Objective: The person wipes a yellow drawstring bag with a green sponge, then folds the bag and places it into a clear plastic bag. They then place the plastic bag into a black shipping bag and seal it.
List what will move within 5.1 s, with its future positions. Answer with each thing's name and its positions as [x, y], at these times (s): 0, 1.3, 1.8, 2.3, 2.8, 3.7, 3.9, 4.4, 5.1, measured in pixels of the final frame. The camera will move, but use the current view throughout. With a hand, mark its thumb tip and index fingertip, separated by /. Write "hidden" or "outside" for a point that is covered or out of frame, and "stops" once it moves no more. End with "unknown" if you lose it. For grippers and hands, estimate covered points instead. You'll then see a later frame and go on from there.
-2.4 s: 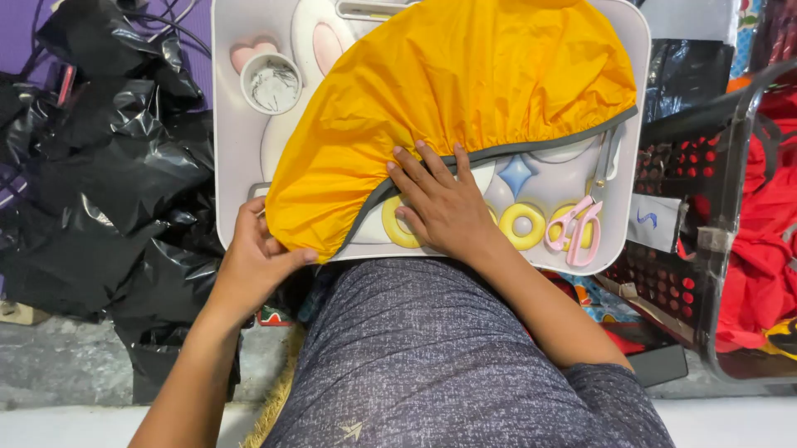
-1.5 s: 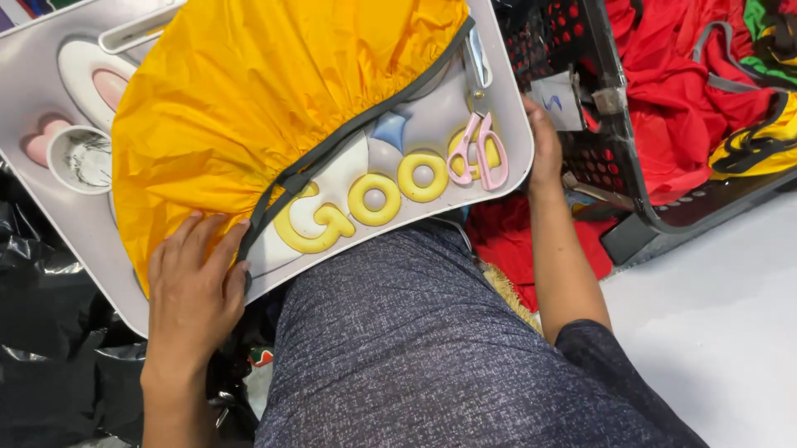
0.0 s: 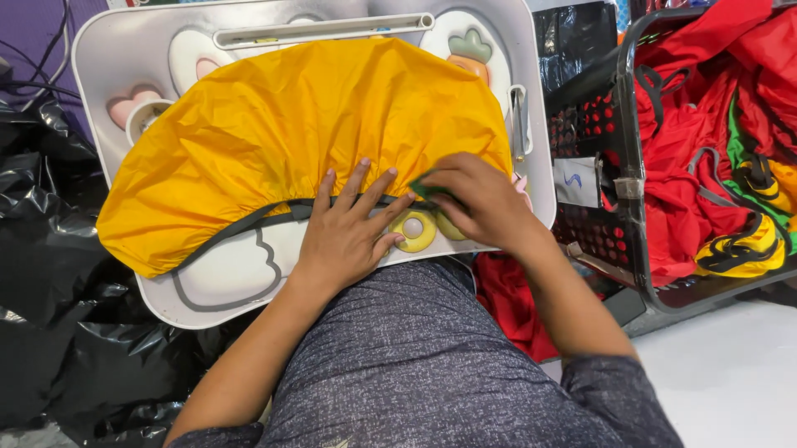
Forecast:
yellow fabric bag with gray trim: [305, 137] [289, 139] [290, 138] [272, 127] [284, 140] [337, 110] [312, 136] [319, 127] [298, 138]
green sponge: [426, 190] [416, 61] [343, 77] [289, 147] [258, 52] [231, 184] [341, 75] [456, 65] [225, 178]
left hand: [407, 235]/[413, 196] [385, 233]/[371, 179] [383, 232]/[368, 178] [312, 243]/[292, 199] [321, 251]/[289, 197] [329, 251]/[303, 199] [326, 251]/[301, 198] [310, 251]/[284, 205] [70, 239]/[60, 251]
right hand: [434, 197]/[425, 181] [428, 90]/[417, 63] [369, 93]/[344, 80] [311, 159]/[292, 153] [278, 74]/[264, 58] [266, 193]/[233, 176] [369, 95]/[349, 71] [469, 96]/[454, 80] [235, 284]/[229, 200]

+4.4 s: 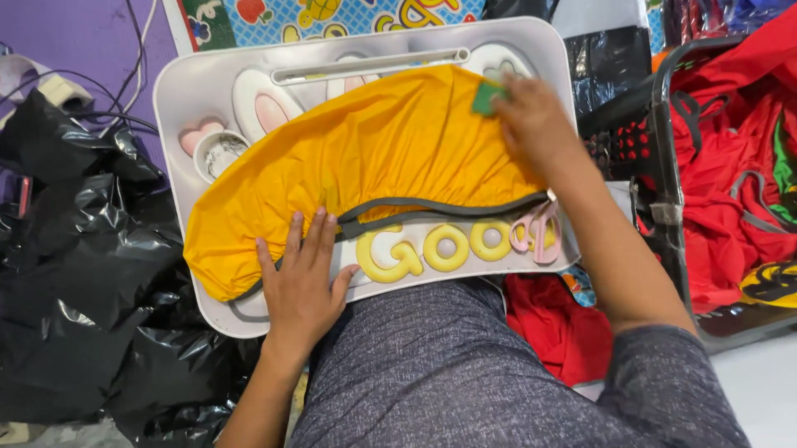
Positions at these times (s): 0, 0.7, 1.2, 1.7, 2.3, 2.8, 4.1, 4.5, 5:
yellow fabric bag with gray trim: [361, 156] [342, 166] [383, 173] [350, 97] [334, 140] [333, 147] [333, 161] [318, 158] [318, 156]
green sponge: [488, 98] [285, 204] hidden hidden [542, 149] [518, 147] [461, 116] [383, 155] [379, 63]
left hand: [349, 270]/[327, 226] [148, 255]/[139, 265] [301, 287]/[113, 310] [213, 214]/[256, 164] [269, 249]/[300, 199] [432, 219]/[440, 177] [412, 233]/[408, 199] [409, 231]/[407, 193] [411, 245]/[413, 197]
right hand: [501, 126]/[486, 111] [288, 298]/[289, 224] [86, 127]/[75, 70] [618, 8]/[654, 8] [523, 168]/[535, 151] [528, 160]/[520, 142] [467, 121]/[462, 112] [400, 155]/[387, 155] [400, 84]/[387, 73]

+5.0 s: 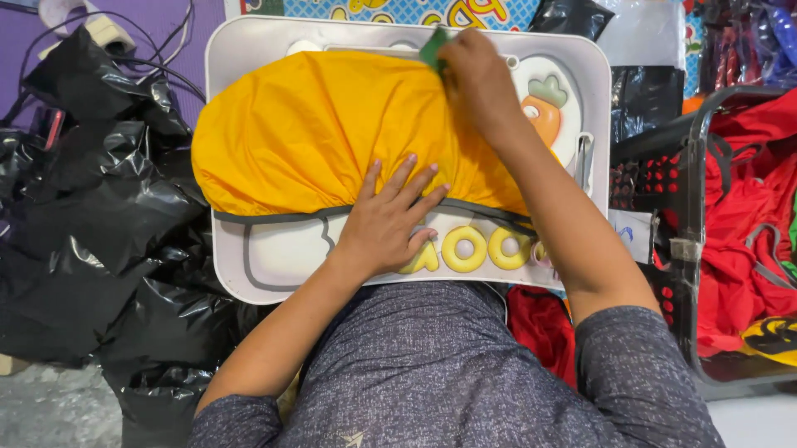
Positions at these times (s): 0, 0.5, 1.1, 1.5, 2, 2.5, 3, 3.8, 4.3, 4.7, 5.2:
yellow fabric bag with gray trim: [361, 131] [362, 136] [356, 134] [389, 100] [362, 121] [398, 126] [398, 132] [399, 140] [396, 138] [406, 146] [382, 146]
green sponge: [436, 50] [404, 91] [346, 66] [294, 107] [360, 45] [288, 115] [557, 74] [621, 217] [594, 231] hidden hidden
left hand: [435, 234]/[447, 187] [377, 223]/[370, 176] [371, 223]/[366, 176] [367, 223]/[358, 178] [244, 166]/[203, 148] [231, 179]/[222, 178] [244, 209]/[235, 182] [261, 230]/[224, 176] [259, 229]/[217, 189] [260, 241]/[212, 196] [256, 242]/[196, 203]
right hand: [452, 74]/[442, 60] [422, 111]/[409, 93] [374, 80]/[348, 70] [312, 107]/[300, 111] [367, 65]/[362, 49] [306, 115]/[297, 115] [562, 86]/[560, 73] [643, 232]/[640, 215] [605, 247]/[616, 234] [566, 217]/[582, 205] [557, 210]/[560, 199]

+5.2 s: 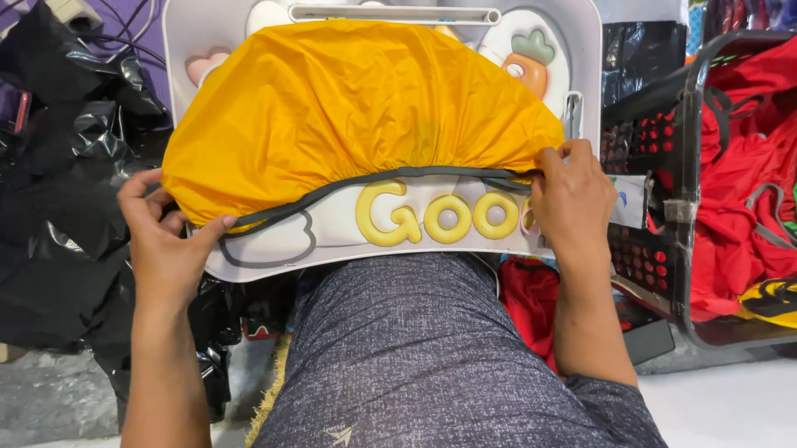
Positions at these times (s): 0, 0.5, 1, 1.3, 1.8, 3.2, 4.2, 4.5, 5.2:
yellow fabric bag with gray trim: [355, 112] [356, 120] [379, 123] [389, 113] [412, 107] [330, 130] [349, 130] stops
left hand: [230, 218]/[161, 178] [201, 234]/[215, 224] [237, 228]/[235, 215] [404, 211]/[416, 165] [457, 207]/[471, 153] [267, 184]/[273, 180] [391, 36]/[359, 40] outside/[354, 12] [398, 16]/[387, 16]
right hand: [544, 175]/[547, 163] [587, 168]/[586, 153] [598, 142]/[603, 147] [606, 140]/[641, 145] [639, 143]/[649, 133] [308, 234]/[294, 223] [371, 216]/[355, 181] [375, 222]/[356, 189] [377, 222]/[356, 189]

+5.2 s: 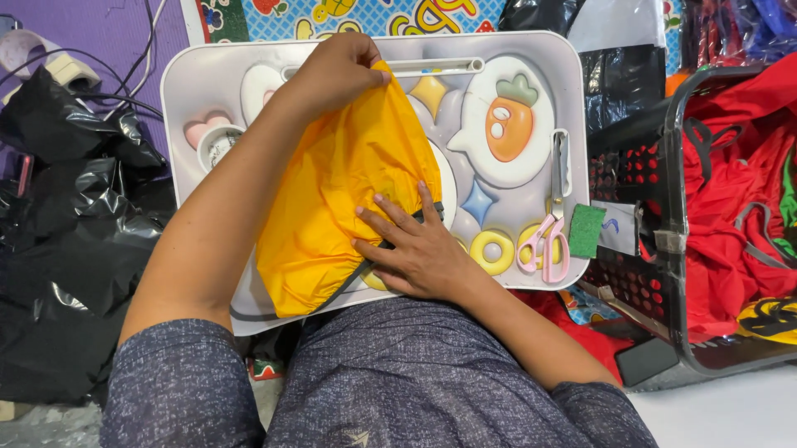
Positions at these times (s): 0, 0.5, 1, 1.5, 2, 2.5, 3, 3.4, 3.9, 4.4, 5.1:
yellow fabric bag with gray trim: [349, 187] [357, 171] [355, 164] [358, 160] [357, 168] [356, 167] [356, 166] [361, 162] [368, 155] stops
left hand: [385, 74]/[374, 75] [375, 50]/[365, 39] [333, 88]/[340, 39] [284, 250]/[322, 235] [326, 251]/[329, 237] [338, 251]/[331, 238] [322, 226]/[321, 218] [331, 186]/[327, 184] [337, 174]/[334, 165] [342, 173]/[342, 171] [333, 201]/[328, 190]
right hand: [376, 271]/[354, 242] [385, 253]/[365, 220] [376, 228]/[373, 180] [370, 264]/[354, 217] [355, 293]/[353, 247] [347, 279]/[350, 249] [402, 242]/[403, 205] [413, 218]/[407, 201] [402, 221]/[400, 208] [380, 253]/[404, 197] [410, 231]/[410, 199]

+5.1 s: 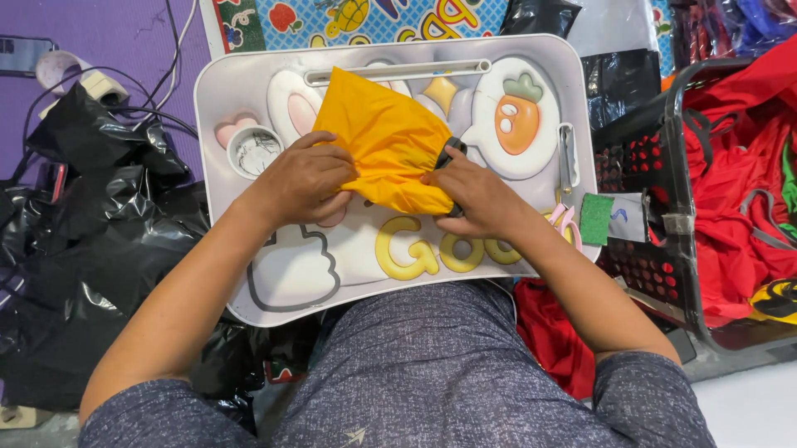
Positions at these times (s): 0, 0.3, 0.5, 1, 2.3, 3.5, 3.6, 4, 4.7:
yellow fabric bag with gray trim: [389, 143] [382, 152] [388, 148] [394, 131] [413, 134] [420, 144] [424, 146] [425, 152] [426, 160]
left hand: [355, 191]/[350, 181] [339, 183]/[346, 164] [347, 140]/[351, 124] [368, 101]/[358, 79] [438, 218]/[444, 183] [443, 236]/[440, 196] [444, 251]/[441, 199] [432, 248]/[445, 199] [430, 260]/[447, 214]
right hand: [429, 217]/[429, 186] [438, 192]/[436, 161] [443, 169]/[450, 152] [453, 163]/[460, 153] [435, 103]/[449, 88] [434, 93]/[427, 52] [450, 93]/[444, 52] [431, 157]/[416, 125] [408, 118]/[425, 108]

